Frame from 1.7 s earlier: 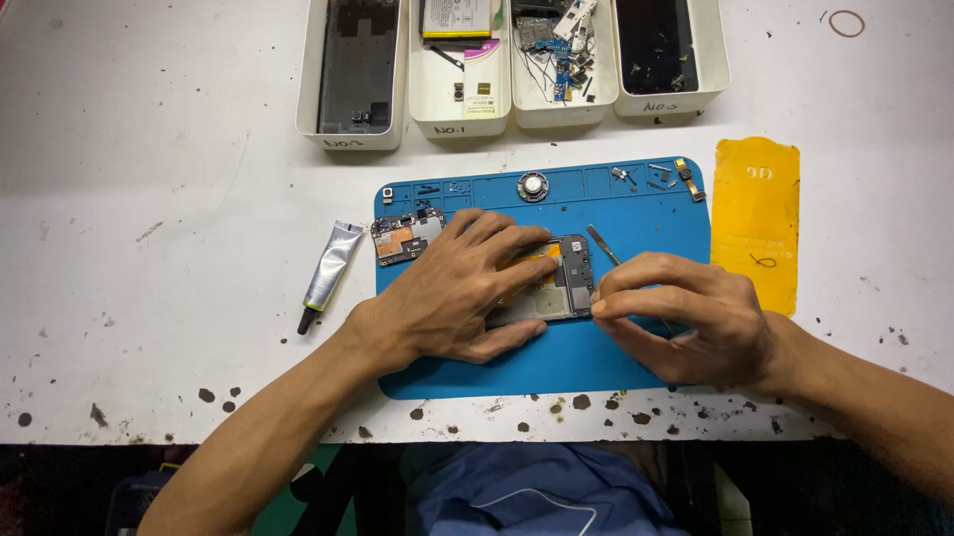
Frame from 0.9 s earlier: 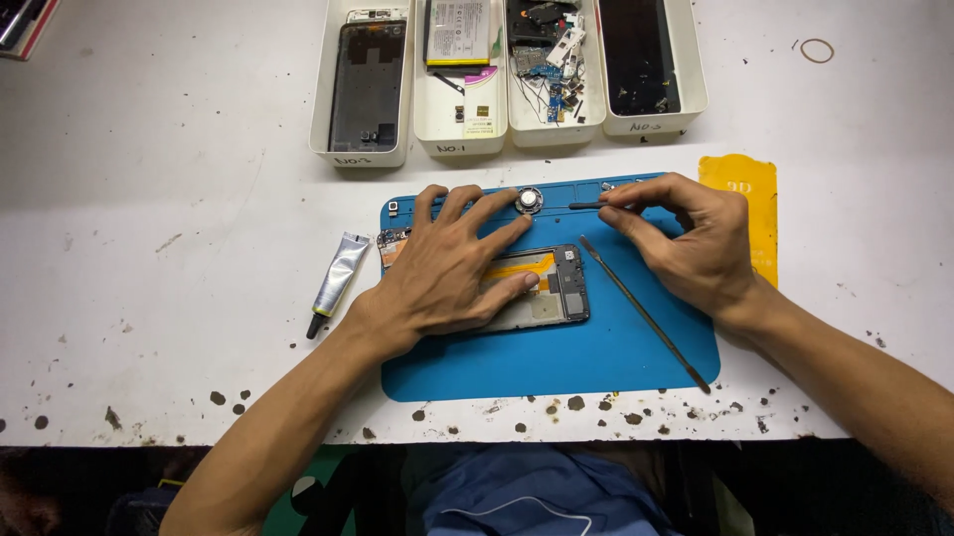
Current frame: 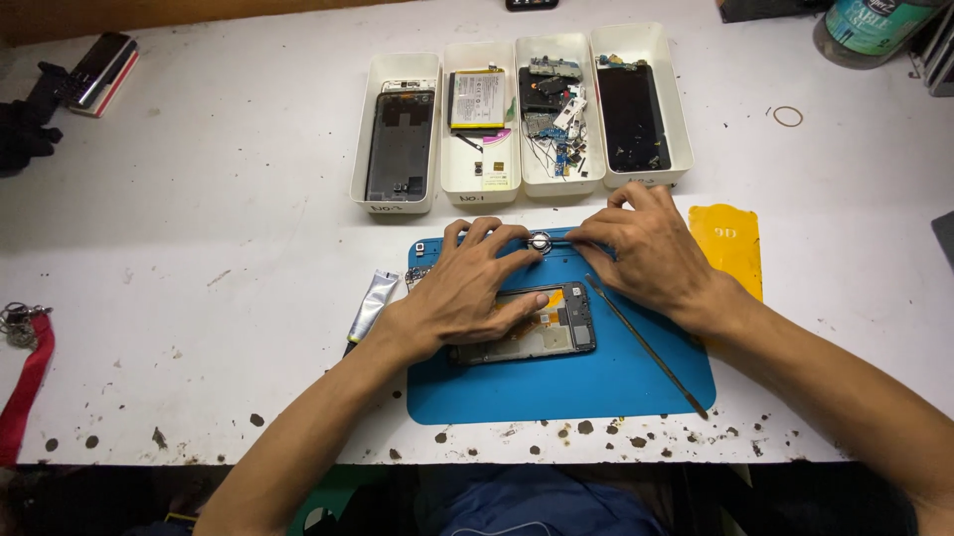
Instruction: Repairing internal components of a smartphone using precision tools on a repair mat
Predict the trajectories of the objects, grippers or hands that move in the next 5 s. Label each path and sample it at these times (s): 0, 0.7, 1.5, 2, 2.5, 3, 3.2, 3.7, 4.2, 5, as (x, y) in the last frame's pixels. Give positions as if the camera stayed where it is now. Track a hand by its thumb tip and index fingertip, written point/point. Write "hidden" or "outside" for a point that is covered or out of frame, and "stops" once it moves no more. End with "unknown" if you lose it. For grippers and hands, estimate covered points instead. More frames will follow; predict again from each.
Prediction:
small black precision screwdriver: (563, 241) (571, 243) (581, 240) (563, 244) (582, 241) (563, 243) (560, 242) (578, 240) (561, 241) (644, 271)
right hand: (581, 241)/(574, 239) (590, 246)/(583, 242) (603, 240)/(600, 236) (579, 241)/(574, 243) (607, 240)/(602, 240) (581, 242)/(576, 242) (577, 240)/(572, 241) (599, 241)/(597, 239) (577, 239)/(573, 238) (654, 274)/(642, 269)

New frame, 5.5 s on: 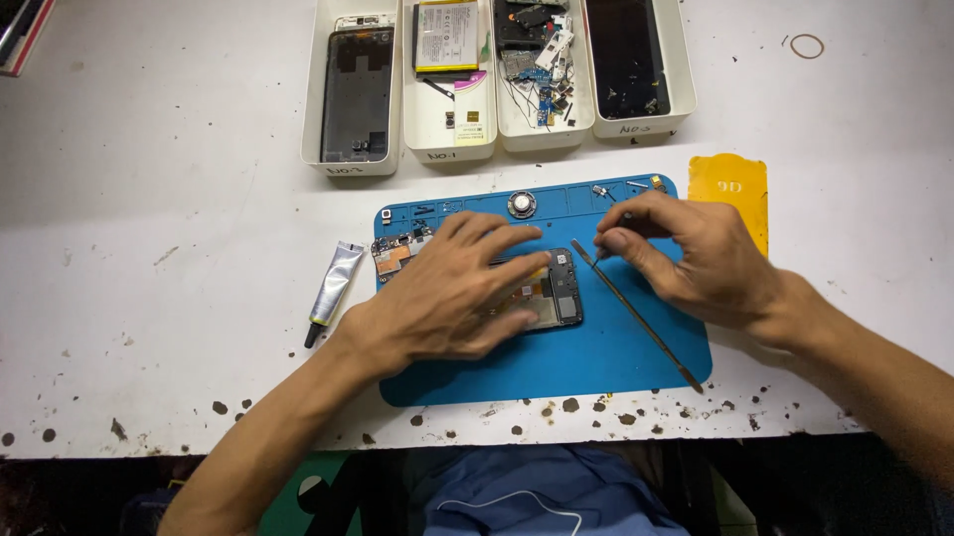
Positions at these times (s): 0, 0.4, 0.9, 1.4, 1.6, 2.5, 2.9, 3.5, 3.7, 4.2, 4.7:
small black precision screwdriver: (605, 256) (585, 300) (578, 307) (576, 309) (575, 309) hidden hidden hidden hidden (604, 293) (596, 305)
left hand: (535, 319)/(549, 260) (533, 337)/(553, 274) (530, 339)/(550, 277) (530, 340)/(549, 276) (531, 339)/(549, 277) (531, 338)/(549, 276) (531, 338)/(549, 276) (531, 338)/(549, 276) (529, 338)/(552, 275) (532, 340)/(552, 277) (532, 339)/(554, 285)
right hand: (608, 245)/(602, 229) (593, 297)/(595, 282) (583, 309)/(585, 293) (582, 313)/(582, 296) (583, 314)/(581, 298) (584, 319)/(576, 304) (584, 319)/(575, 302) (577, 330)/(567, 318) (597, 307)/(561, 271) (610, 290)/(604, 269) (596, 300)/(594, 284)

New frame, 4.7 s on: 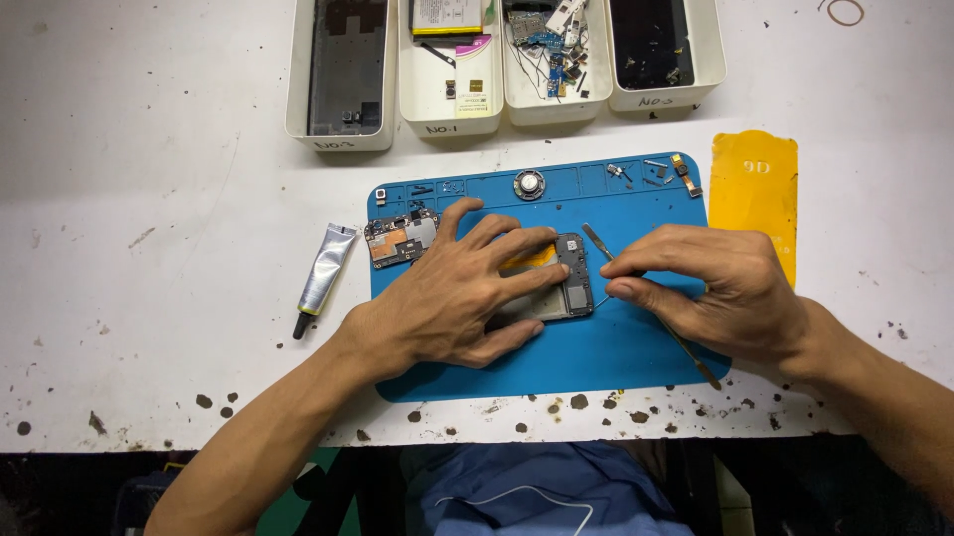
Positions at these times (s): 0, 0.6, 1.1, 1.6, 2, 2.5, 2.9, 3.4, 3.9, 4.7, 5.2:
small black precision screwdriver: (611, 296) (600, 307) (603, 308) (606, 308) (604, 310) (600, 306) (604, 304) (604, 263) (518, 192) (605, 172) (628, 209)
left hand: (539, 331)/(564, 273) (539, 329)/(564, 271) (539, 331)/(564, 271) (539, 331)/(563, 271) (540, 331)/(565, 273) (534, 324)/(565, 273) (534, 324)/(566, 272) (522, 294)/(547, 244) (467, 217)/(474, 177) (416, 186)/(454, 149) (449, 195)/(465, 170)
right hand: (611, 291)/(610, 274) (616, 312)/(591, 289) (620, 314)/(605, 305) (625, 316)/(607, 308) (616, 317)/(609, 304) (615, 313)/(596, 312) (622, 307)/(605, 302) (621, 269)/(619, 251) (531, 196)/(534, 180) (623, 183)/(639, 159) (643, 208)/(646, 192)

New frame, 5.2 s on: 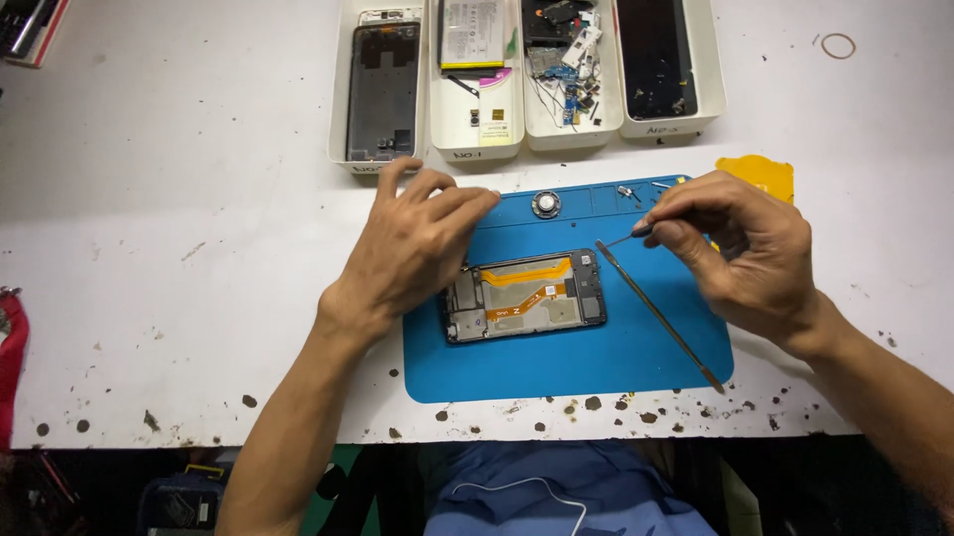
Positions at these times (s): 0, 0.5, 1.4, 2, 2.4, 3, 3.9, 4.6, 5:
small black precision screwdriver: (641, 232) (635, 254) (571, 210) (588, 210) (556, 209) (577, 206) (589, 207) (558, 203) (587, 208)
left hand: (478, 217)/(494, 195) (570, 323)/(575, 271) (542, 250)/(549, 218) (541, 255)/(550, 222) (540, 257)/(548, 221) (535, 253)/(550, 222) (529, 252)/(548, 222) stops
right hand: (654, 232)/(657, 218) (642, 260)/(642, 247) (583, 207)/(572, 206) (601, 213)/(592, 214) (570, 210)/(559, 210) (585, 210)/(581, 209) (596, 202)/(593, 204) (562, 201)/(561, 205) (599, 208)/(597, 207)

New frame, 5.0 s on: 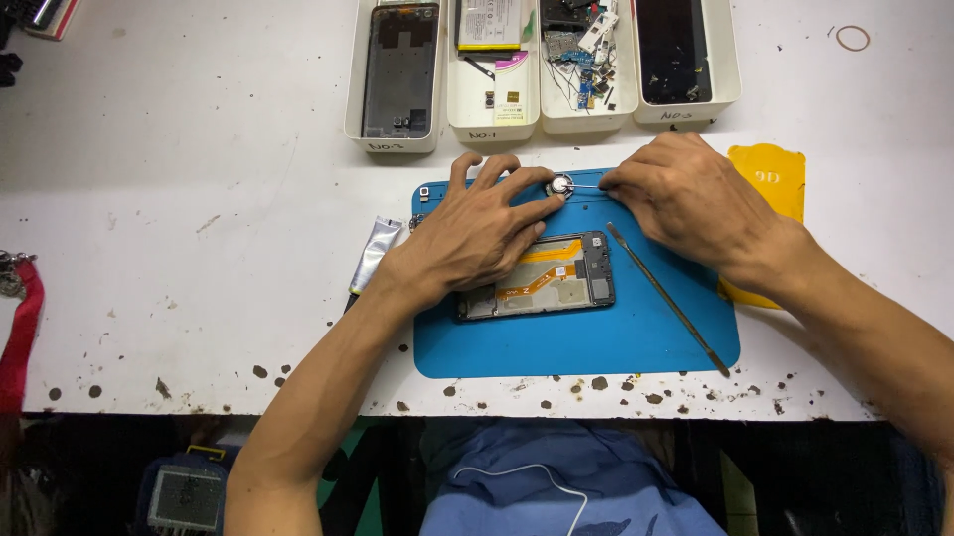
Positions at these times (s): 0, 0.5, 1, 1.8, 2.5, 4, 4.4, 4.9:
small black precision screwdriver: (599, 186) (621, 195) (641, 225) (609, 286) (606, 294) (605, 300) stops
left hand: (537, 224)/(563, 203) (549, 228)/(564, 198) (549, 229)/(559, 199) (561, 313)/(582, 261) stops
right hand: (612, 186)/(610, 186) (630, 197)/(612, 183) (644, 236)/(626, 216) (613, 287)/(609, 275) (604, 307)/(609, 288) (615, 313)/(602, 293) (611, 310)/(602, 289) (615, 307)/(611, 294)

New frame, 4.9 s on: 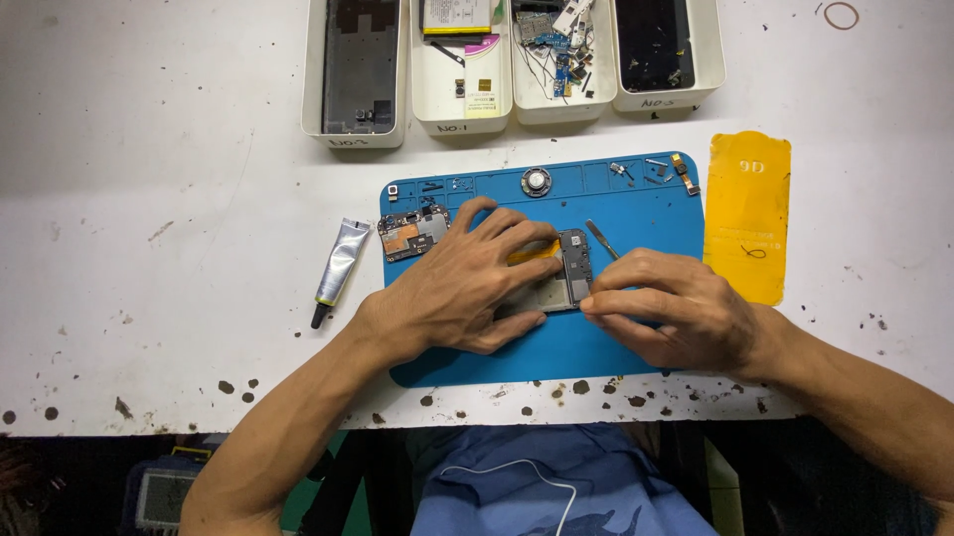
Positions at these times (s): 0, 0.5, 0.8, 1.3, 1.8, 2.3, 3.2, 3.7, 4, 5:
small black precision screwdriver: (587, 310) (585, 315) (586, 311) hidden hidden hidden (595, 243) (550, 216) (574, 196) (586, 177)
left hand: (540, 320)/(557, 265) (540, 320)/(557, 265) (540, 321)/(555, 267) (541, 320)/(558, 265) (538, 319)/(557, 266) (540, 319)/(558, 266) (481, 225)/(493, 179) (496, 227)/(498, 215) (457, 194)/(455, 180) (493, 215)/(527, 200)
right hand: (593, 315)/(588, 304) (590, 317)/(585, 309) (592, 321)/(587, 302) (589, 332)/(584, 311) (599, 318)/(584, 307) (592, 322)/(585, 304) (610, 260)/(615, 231) (569, 227)/(572, 209) (594, 214)/(601, 189) (606, 179)/(607, 171)

